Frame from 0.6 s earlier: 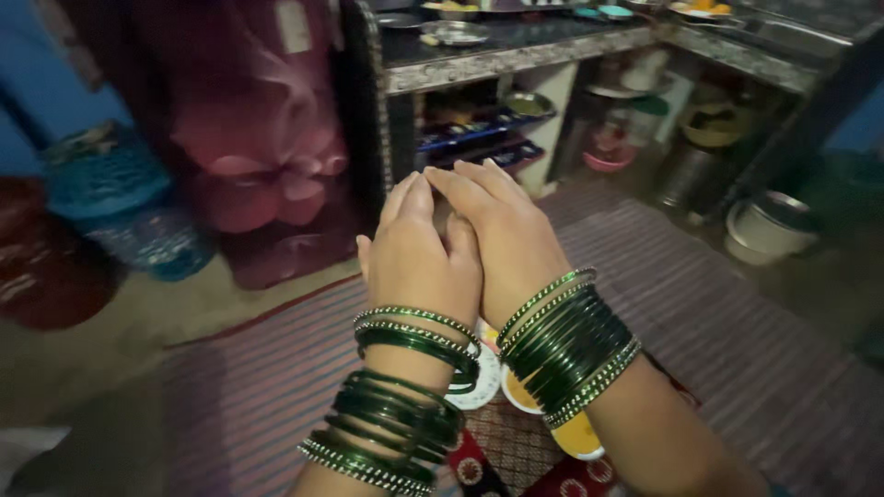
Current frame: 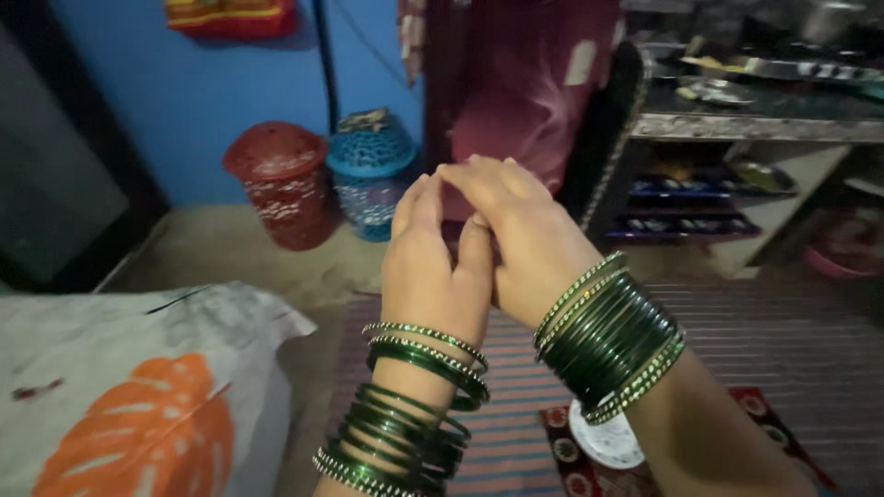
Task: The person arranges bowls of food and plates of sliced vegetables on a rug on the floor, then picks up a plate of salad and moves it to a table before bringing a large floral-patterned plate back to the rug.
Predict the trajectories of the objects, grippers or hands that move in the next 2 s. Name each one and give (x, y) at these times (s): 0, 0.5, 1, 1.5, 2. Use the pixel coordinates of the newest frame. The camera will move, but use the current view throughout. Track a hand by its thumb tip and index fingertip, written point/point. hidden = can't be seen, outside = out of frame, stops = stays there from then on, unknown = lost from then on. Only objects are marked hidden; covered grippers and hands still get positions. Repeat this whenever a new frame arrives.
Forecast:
left hand: (478, 217)/(431, 173) (203, 250)/(226, 261) outside outside outside
right hand: (471, 239)/(443, 165) (251, 221)/(282, 227) outside outside outside

